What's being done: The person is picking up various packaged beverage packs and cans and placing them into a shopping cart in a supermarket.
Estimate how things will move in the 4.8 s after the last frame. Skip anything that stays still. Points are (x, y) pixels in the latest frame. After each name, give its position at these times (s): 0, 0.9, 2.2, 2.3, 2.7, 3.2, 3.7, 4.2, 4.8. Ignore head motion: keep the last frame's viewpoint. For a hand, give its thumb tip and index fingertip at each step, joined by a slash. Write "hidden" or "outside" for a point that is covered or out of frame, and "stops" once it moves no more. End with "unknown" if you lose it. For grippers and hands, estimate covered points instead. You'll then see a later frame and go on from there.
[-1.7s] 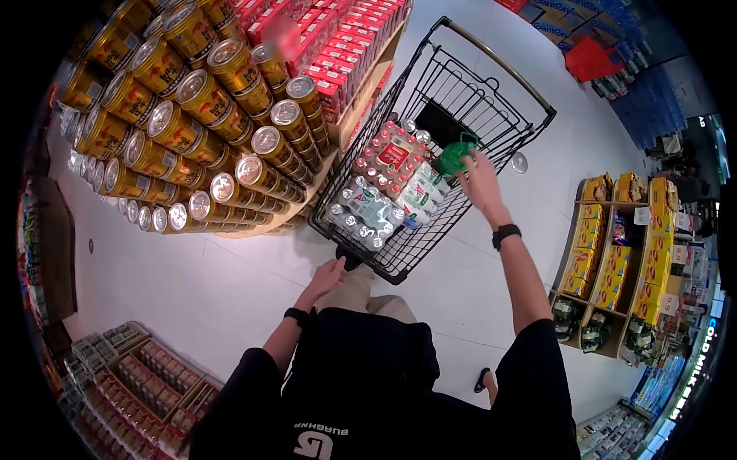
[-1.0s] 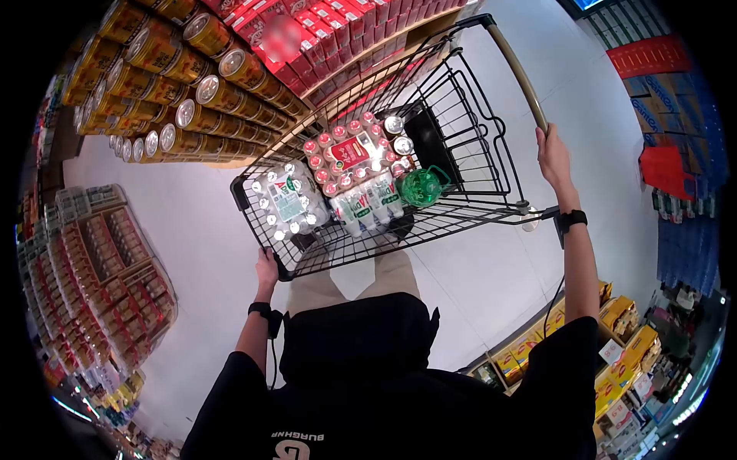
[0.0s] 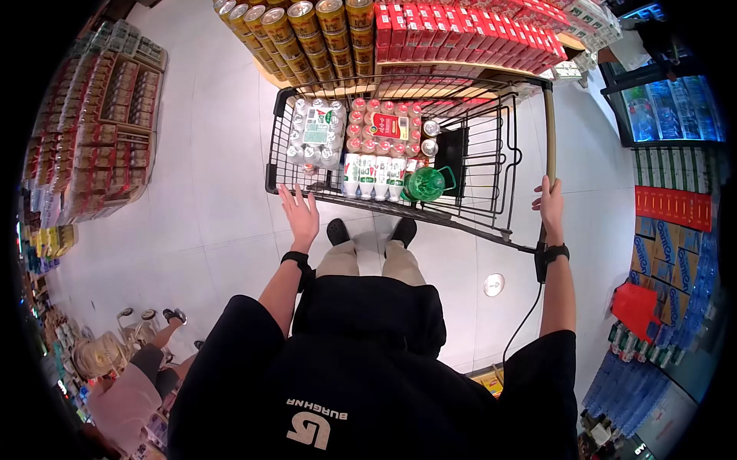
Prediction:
black wire shopping cart: (403, 149) (406, 150) (421, 150) (429, 152) (435, 154) (413, 147) stops
gold Red Bull can: (431, 129) (431, 129) (431, 129) (431, 129) (431, 129) (431, 129) (424, 125) (441, 123) (605, 167)
left hand: (312, 195)/(296, 184) (362, 181)/(350, 178) (359, 178)/(361, 178) (363, 171)/(364, 175) (371, 183)/(369, 180) (348, 184)/(352, 180) (353, 169)/(352, 175) (412, 147)/(393, 128) (610, 172)/(603, 164)
right hand: (545, 177)/(544, 183) (539, 180)/(544, 185) (540, 181)/(543, 180) (541, 182)/(543, 180) (541, 183)/(545, 176) (451, 139)/(453, 131) (421, 132)/(429, 120) (443, 129)/(445, 122) (618, 169)/(601, 141)

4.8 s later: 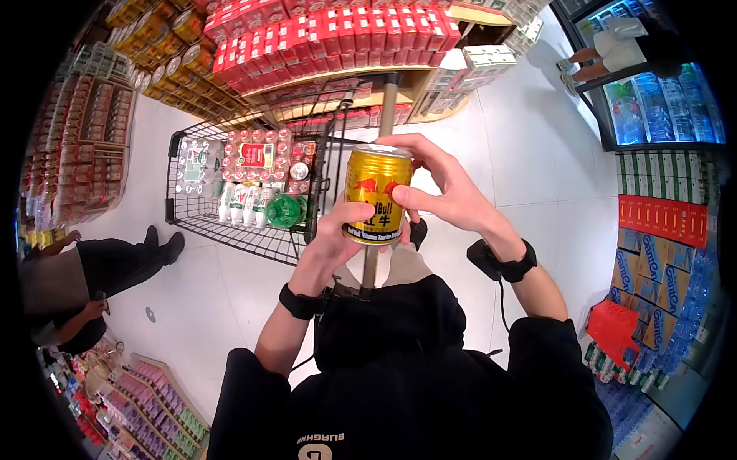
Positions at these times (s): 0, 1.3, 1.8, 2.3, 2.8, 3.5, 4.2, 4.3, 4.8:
gold Red Bull can: (377, 194) (457, 117) (438, 90) (434, 28) (515, 14) outside hidden hidden hidden
gold Red Bull can: (299, 171) (302, 160) (294, 166) (303, 95) (439, 18) (365, 107) (365, 119) (360, 115) (279, 63)
left hand: (365, 205)/(405, 184) (303, 165)/(309, 154) (299, 178)/(297, 160) (293, 77)/(301, 55) outside (384, 92)/(375, 87) (370, 108)/(364, 102) (364, 104)/(361, 99) (292, 43)/(261, 47)
right hand: (393, 196)/(384, 148) (443, 114)/(460, 102) (420, 94)/(436, 77) (437, 9)/(410, 27) (532, 0)/(491, 1) outside unknown

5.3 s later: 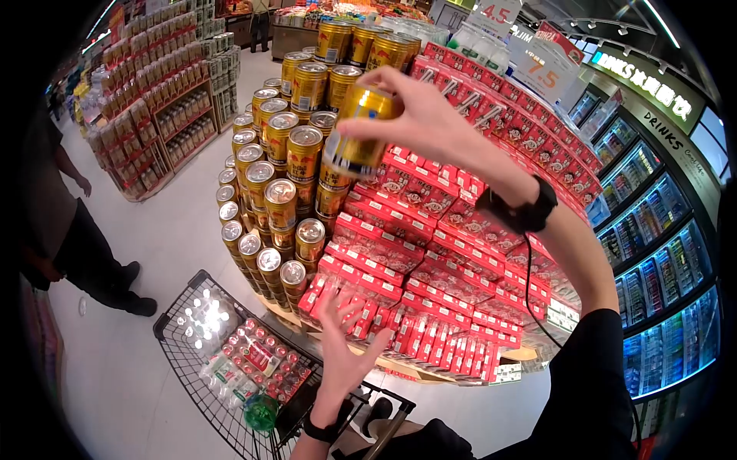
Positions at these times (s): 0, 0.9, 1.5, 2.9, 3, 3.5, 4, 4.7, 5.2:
black wire shopping cart: (265, 370) (260, 362) (260, 375) (269, 386) stops
gold Red Bull can: (363, 130) (349, 54) hidden hidden hidden hidden hidden hidden hidden
red four-pack of Want Want milk cartons: (294, 382) (294, 382) (294, 382) (294, 382) (297, 387) (308, 393) stops
left hand: (384, 331)/(336, 286) (378, 444)/(371, 428) (378, 445)/(371, 425) (275, 422)/(255, 403) (275, 424)/(255, 403) (269, 428)/(255, 403) (261, 426)/(253, 401) (270, 430)/(257, 407) (276, 411)/(260, 411)
right hand: (346, 134)/(368, 96) (331, 51)/(359, 31) (350, 18)/outside (293, 394)/(302, 391) (301, 381)/(306, 374) (303, 383)/(302, 370) (300, 381)/(301, 370) (296, 387)/(299, 382) (307, 404)/(307, 395)

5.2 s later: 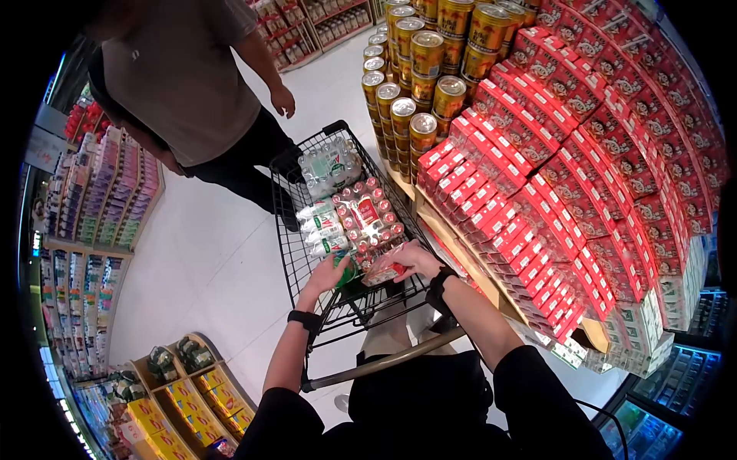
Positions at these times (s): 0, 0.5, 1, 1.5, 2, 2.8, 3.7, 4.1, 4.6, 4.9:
red four-pack of Want Want milk cartons: (388, 264) (466, 273) (542, 277) (556, 282) (584, 305) (617, 332) (614, 342) (620, 333) (621, 318) (607, 292)
left hand: (348, 258)/(334, 257) (431, 248)/(434, 250) (530, 274)/(527, 239) (532, 282)/(544, 250) (604, 311)/(599, 286) (620, 311)/(625, 269) (626, 376)/(641, 342) (627, 358)/(649, 337) (616, 308)/(611, 271) (599, 269)/(593, 233)
right hand: (383, 263)/(387, 258) (503, 295)/(511, 263) (564, 305)/(579, 280) (570, 311)/(590, 288) (597, 299)/(578, 288) (612, 361)/(635, 354) (619, 332)/(607, 312) (622, 334)/(608, 316) (627, 347)/(633, 325) (603, 338)/(632, 320)

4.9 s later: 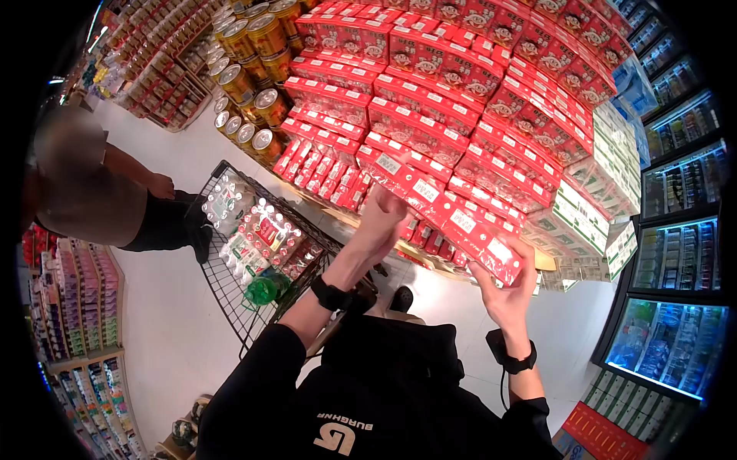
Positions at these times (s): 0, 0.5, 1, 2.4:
red four-pack of Want Want milk cartons: (443, 215) (358, 196) (453, 171) outside
left hand: (404, 198)/(410, 162) (332, 167)/(398, 169) (435, 177)/(408, 150) outside
right hand: (468, 265)/(500, 233) (365, 284)/(361, 231) (490, 211)/(493, 188) outside

